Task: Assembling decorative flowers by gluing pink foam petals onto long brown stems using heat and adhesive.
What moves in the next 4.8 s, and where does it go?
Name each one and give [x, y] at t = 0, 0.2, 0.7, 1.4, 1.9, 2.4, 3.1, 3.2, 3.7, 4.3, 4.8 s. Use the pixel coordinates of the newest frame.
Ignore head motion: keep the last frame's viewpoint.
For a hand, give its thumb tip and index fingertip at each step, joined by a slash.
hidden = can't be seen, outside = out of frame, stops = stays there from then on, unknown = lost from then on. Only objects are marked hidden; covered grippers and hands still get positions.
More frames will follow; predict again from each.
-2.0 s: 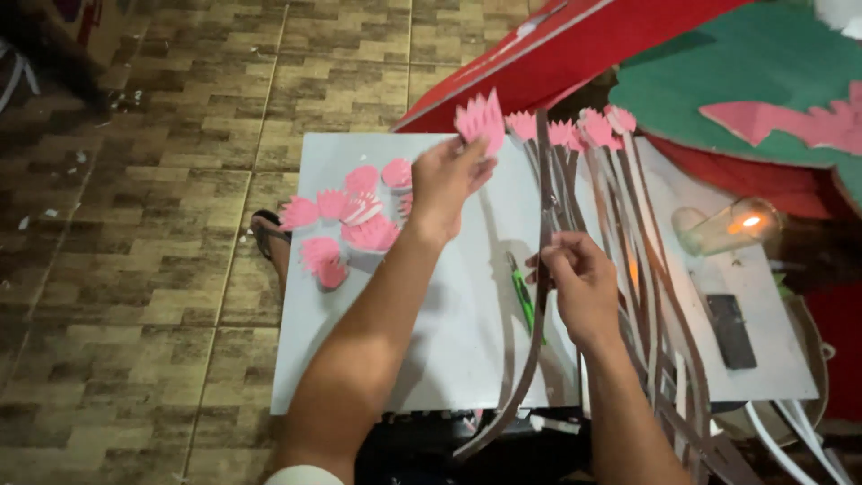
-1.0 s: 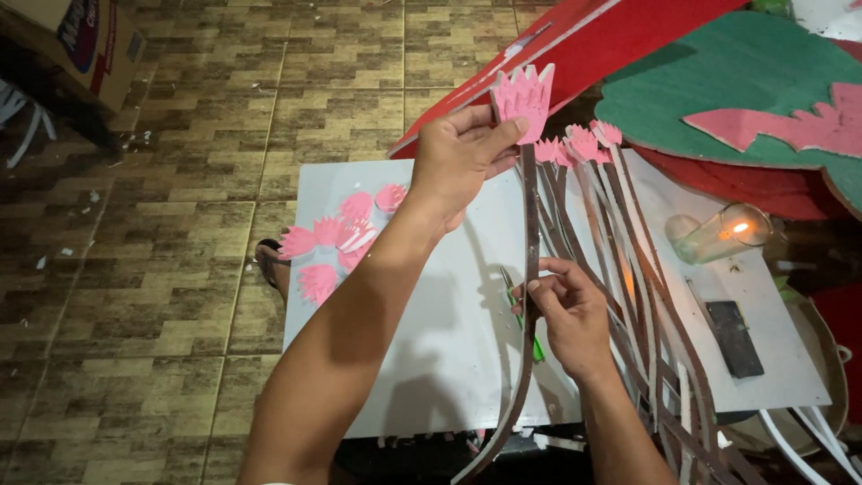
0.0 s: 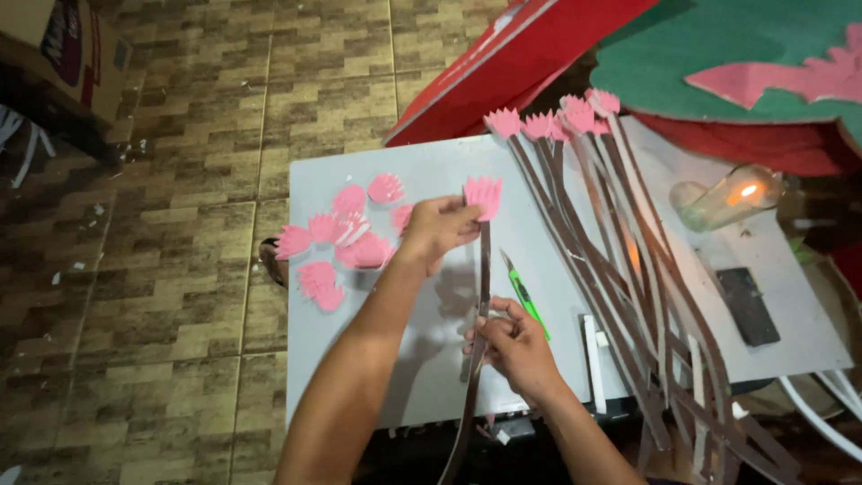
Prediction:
pink foam flower head: [482, 197] [479, 219] [484, 223] [491, 240] stops
long brown foam stem: [478, 350] [476, 367] [478, 371] [480, 367] [497, 372] [493, 381] [505, 385] [505, 386] [500, 389] [498, 391] [495, 395]
thin glue stick: hidden hidden hidden hidden hidden [722, 286] [787, 217] stops
left hand: [486, 208]/[477, 207] [480, 227]/[478, 228] [484, 230]/[481, 230] [510, 282]/[517, 287] [521, 330]/[529, 334] [518, 361]/[518, 347] [528, 310]/[528, 305] [531, 312]/[530, 308] [522, 316]/[521, 311] [519, 316]/[520, 315] [523, 315]/[522, 308]
right hand: [481, 319]/[486, 309] [479, 334]/[486, 326] [480, 342]/[487, 336] [496, 360]/[500, 349] [747, 316]/[772, 279] [722, 283]/[730, 276] [790, 228]/[795, 227] [785, 226]/[788, 227] [792, 225]/[791, 223] [787, 222]/[780, 229] [784, 225]/[793, 219]

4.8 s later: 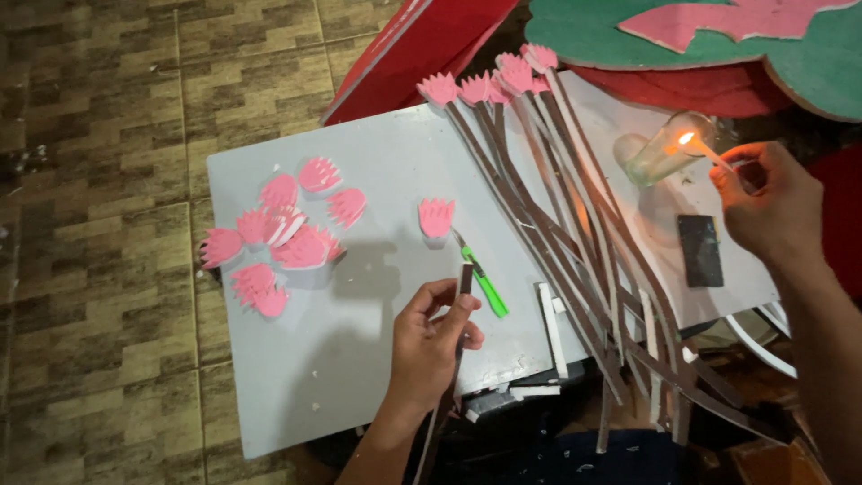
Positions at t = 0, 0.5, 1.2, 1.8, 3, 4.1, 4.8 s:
pink foam flower head: [435, 217] [435, 217] [435, 217] [435, 217] [435, 217] [440, 241] [441, 253]
long brown foam stem: [448, 384] [471, 356] [478, 351] [481, 358] [417, 397] [420, 387] [424, 403]
thin glue stick: [718, 160] [557, 286] [537, 307] [533, 316] hidden [658, 278] [658, 278]
left hand: [469, 297]/[469, 288] [496, 332]/[500, 307] [494, 347]/[505, 324] [492, 354]/[507, 329] [424, 308]/[430, 293] [434, 327]/[441, 302] [435, 328]/[448, 303]
right hand: [719, 170]/[726, 164] [578, 292]/[549, 279] [555, 316]/[524, 301] [565, 330]/[539, 311] [537, 222]/[536, 220] [442, 255]/[444, 236] [444, 271]/[447, 252]

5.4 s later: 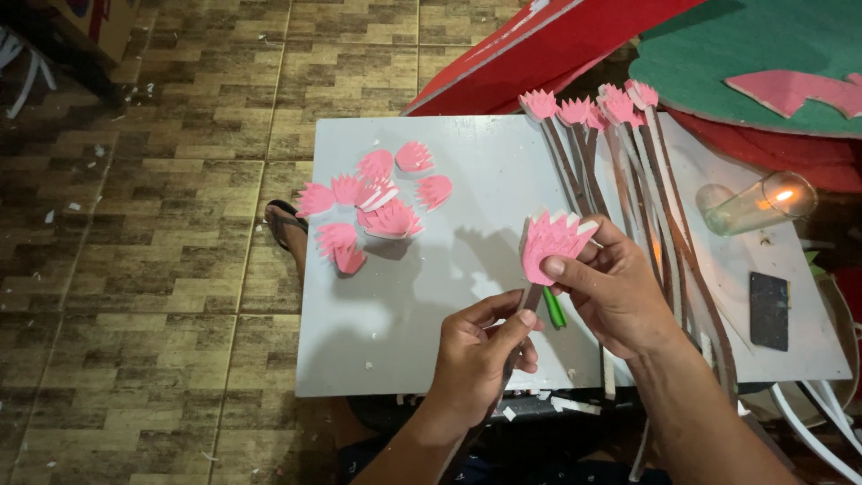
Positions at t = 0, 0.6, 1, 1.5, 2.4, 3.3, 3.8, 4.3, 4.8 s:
pink foam flower head: [554, 245] [558, 247] [559, 248] [558, 249] [566, 238] [586, 42] [568, 92] hidden hidden
long brown foam stem: [501, 380] [503, 381] [503, 381] [503, 381] [506, 377] [539, 284] [631, 274] hidden hidden
short brown foam strip: hidden hidden hidden hidden hidden hidden hidden [703, 259] [696, 276]
left hand: [532, 312]/[540, 297] [534, 313]/[544, 299] [535, 312]/[543, 297] [534, 311]/[543, 295] [540, 307]/[547, 288] [573, 93]/[559, 97] [516, 259]/[512, 252] [519, 312]/[518, 306] [545, 347]/[545, 341]
right hand: [547, 267]/[566, 247] [547, 270]/[571, 253] [547, 271]/[573, 253] [546, 271]/[571, 254] [554, 260]/[570, 244] [528, 251]/[533, 258] [615, 224]/[622, 226] [700, 234]/[705, 236] [677, 260]/[697, 261]

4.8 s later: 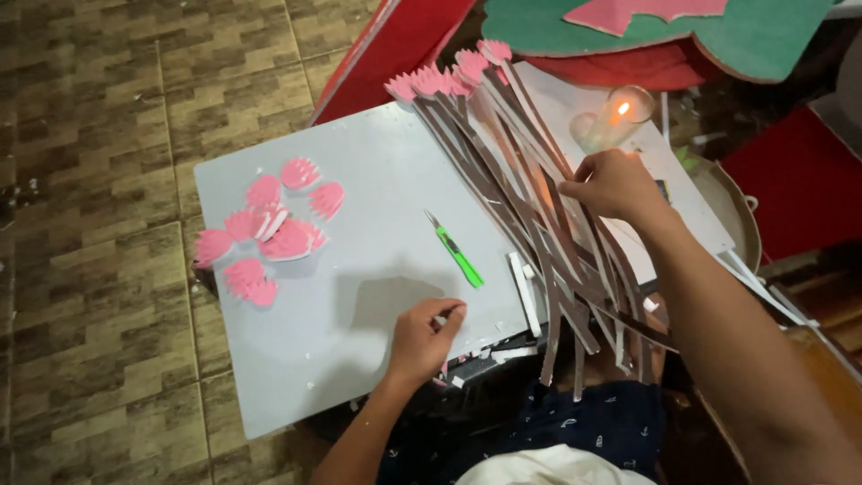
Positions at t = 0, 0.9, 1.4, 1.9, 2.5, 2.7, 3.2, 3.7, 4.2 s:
short brown foam strip: [579, 202] [690, 150] [729, 152] [643, 157] stops
long white-sided foam strip: [735, 307] [735, 307] [735, 307] [735, 307] [706, 234] [712, 248] [830, 223] outside [532, 165]
long brown foam stem with white patch: hidden hidden hidden hidden hidden hidden [842, 226] outside [517, 138]
left hand: [464, 311]/[465, 305] [411, 264]/[419, 286] [405, 269]/[414, 285] [405, 270]/[411, 282] [414, 273]/[416, 286] [414, 273]/[416, 284] [409, 274]/[410, 283] [410, 279]/[410, 286] [405, 284]/[406, 295]
right hand: [556, 193]/[577, 189] [708, 156]/[703, 157] [751, 173]/[747, 176] [731, 119]/[763, 157] [693, 270]/[705, 220] [704, 274]/[713, 224] outside/[849, 264] [789, 234]/[784, 227] [538, 199]/[552, 154]

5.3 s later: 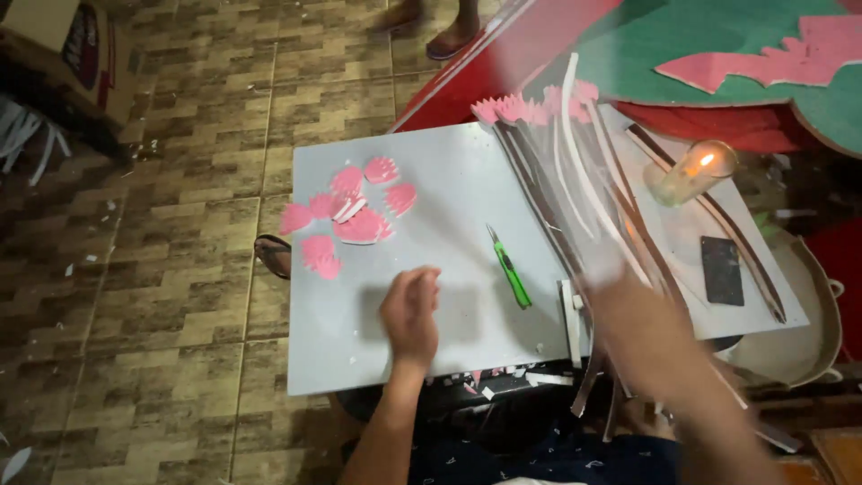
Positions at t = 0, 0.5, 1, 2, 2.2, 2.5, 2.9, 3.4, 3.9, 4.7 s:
long brown foam stem with white patch: [599, 276] [497, 321] [425, 293] [416, 244] [399, 250] [331, 292] [326, 285] [367, 270] [405, 298] [416, 327]
left hand: [429, 280]/[438, 282] [439, 370]/[431, 337] [425, 345]/[422, 330] [429, 258]/[421, 248] [411, 262]/[403, 253] [385, 292]/[372, 289] [307, 262]/[309, 246] [351, 263]/[382, 238] [389, 243]/[405, 229] [412, 254]/[412, 251]
right hand: [594, 280]/[581, 283] [527, 306]/[495, 310] [526, 327]/[515, 304] [471, 430]/[469, 382] [487, 403]/[479, 371] [544, 320]/[533, 293] [509, 424]/[493, 412] [481, 392]/[472, 363] [426, 414]/[437, 412] [503, 280]/[513, 267]

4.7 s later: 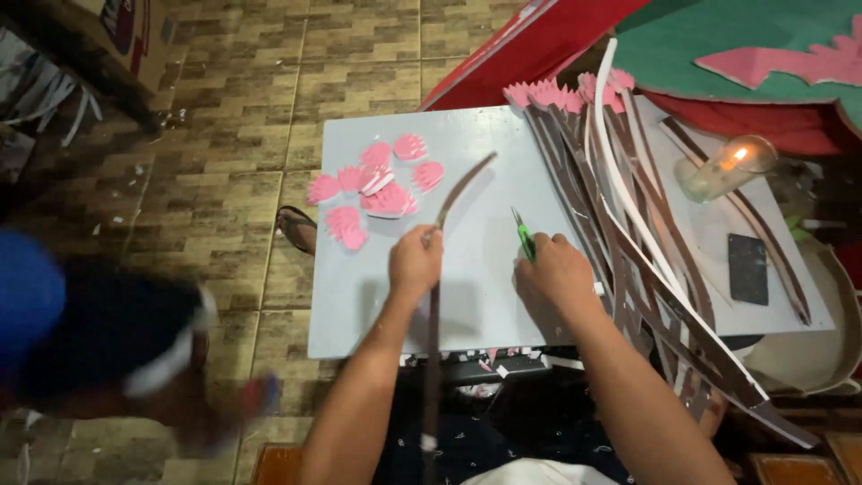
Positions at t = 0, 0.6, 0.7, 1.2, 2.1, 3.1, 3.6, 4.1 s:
long brown foam stem with white patch: [435, 303] [339, 277] [355, 276] [359, 274] [354, 271] stops
green utility knife: [527, 241] [555, 277] [549, 280] [503, 290] [452, 273] [432, 271] [431, 270] [439, 274]
left hand: [437, 230]/[436, 229] [390, 253]/[404, 249] [397, 266]/[411, 263] [414, 277]/[423, 266] [431, 277]/[438, 281] [425, 280]/[433, 280] [433, 280]/[430, 285] [432, 279]/[427, 287]
right hand: [526, 263]/[536, 251] [560, 304]/[563, 275] [554, 310]/[551, 279] [519, 306]/[510, 285] [477, 293]/[469, 275] [464, 285]/[454, 274] [465, 284]/[457, 275] [473, 288]/[466, 278]

